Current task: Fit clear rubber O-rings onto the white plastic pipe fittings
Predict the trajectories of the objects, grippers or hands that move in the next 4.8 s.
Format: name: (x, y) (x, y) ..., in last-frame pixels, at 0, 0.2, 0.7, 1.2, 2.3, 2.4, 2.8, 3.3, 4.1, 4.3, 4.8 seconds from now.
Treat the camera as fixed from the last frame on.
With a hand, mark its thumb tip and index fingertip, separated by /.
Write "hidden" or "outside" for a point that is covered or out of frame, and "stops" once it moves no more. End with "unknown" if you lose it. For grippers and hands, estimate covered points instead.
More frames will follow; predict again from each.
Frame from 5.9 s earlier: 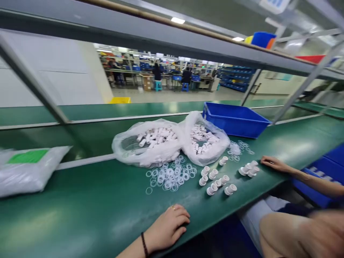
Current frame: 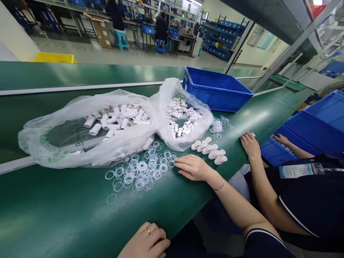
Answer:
white plastic pipe fitting: hidden hidden hidden hidden (82, 143) (79, 156) (107, 186) (114, 187) (119, 190) (122, 192) (129, 199)
clear rubber O-ring: hidden hidden hidden hidden hidden hidden hidden hidden (133, 173) (130, 179) (133, 195)
left hand: (167, 244)/(168, 245) (165, 245)/(167, 246) (164, 244)/(165, 247) (115, 168)/(112, 151) (88, 150)/(82, 141) (87, 158)/(77, 146) (109, 186)/(107, 176) (115, 186)/(119, 178) (121, 189)/(125, 180) (129, 192)/(125, 181) (133, 199)/(131, 200)
right hand: (180, 171)/(175, 165) (161, 177)/(158, 173) (129, 193)/(127, 173) (134, 191)/(129, 175) (133, 182)/(129, 179) (133, 180)/(130, 177) (135, 177)/(135, 174) (135, 176)/(136, 176) (137, 171)/(138, 173) (135, 176)/(135, 178) (129, 187)/(131, 189)

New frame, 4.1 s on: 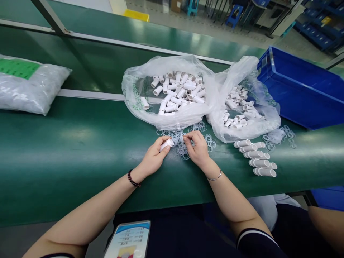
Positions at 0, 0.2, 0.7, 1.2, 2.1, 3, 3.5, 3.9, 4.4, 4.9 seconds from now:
white plastic pipe fitting: (167, 145) (169, 148) (173, 156) (172, 148) (180, 159) (174, 151) (169, 146) (167, 146) (170, 151) (173, 156)
small white plastic insert: hidden hidden hidden hidden hidden (183, 143) (170, 140) (171, 141) (176, 146) (178, 155)
clear rubber O-ring: (181, 138) (179, 141) (176, 154) (172, 148) hidden hidden hidden hidden hidden hidden
clear rubber O-ring: hidden hidden hidden hidden hidden hidden (185, 139) (186, 137) (179, 145) (177, 155)
left hand: (170, 145)/(171, 139) (175, 150)/(172, 141) (176, 157)/(173, 157) (172, 148)/(171, 145) (184, 159)/(182, 162) (179, 153)/(180, 148) (172, 143)/(171, 135) (173, 146)/(171, 137) (178, 154)/(173, 145) (179, 160)/(177, 155)
right hand: (186, 138)/(184, 139) (184, 140)/(182, 142) (176, 146)/(176, 149) (178, 146)/(174, 145) (226, 124)/(224, 120) (187, 143)/(191, 142) (187, 138)/(187, 138) (188, 137)/(187, 138) (181, 145)/(180, 146) (179, 147)/(177, 149)

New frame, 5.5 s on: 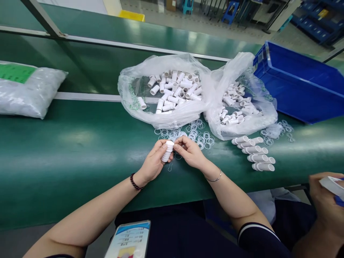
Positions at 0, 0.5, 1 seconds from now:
left hand: (168, 143)/(172, 145) (166, 141)/(172, 145) (164, 138)/(167, 137)

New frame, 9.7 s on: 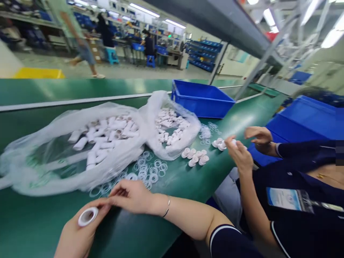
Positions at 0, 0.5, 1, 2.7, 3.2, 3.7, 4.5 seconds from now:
white plastic pipe fitting: (88, 216) (81, 215) (86, 215) hidden (107, 211) (116, 213) (108, 206)
twisted clear rubber O-ring: hidden (113, 197) (114, 198) hidden hidden (121, 206) (111, 203)
left hand: (113, 201)/(107, 201) (101, 200)/(99, 204) (104, 200)/(104, 203) unknown
right hand: (104, 204)/(110, 196) (111, 198)/(116, 187) (111, 201)/(116, 191) (102, 205)/(104, 199) (108, 200)/(107, 199) (110, 202)/(112, 200) (108, 202)/(107, 198)

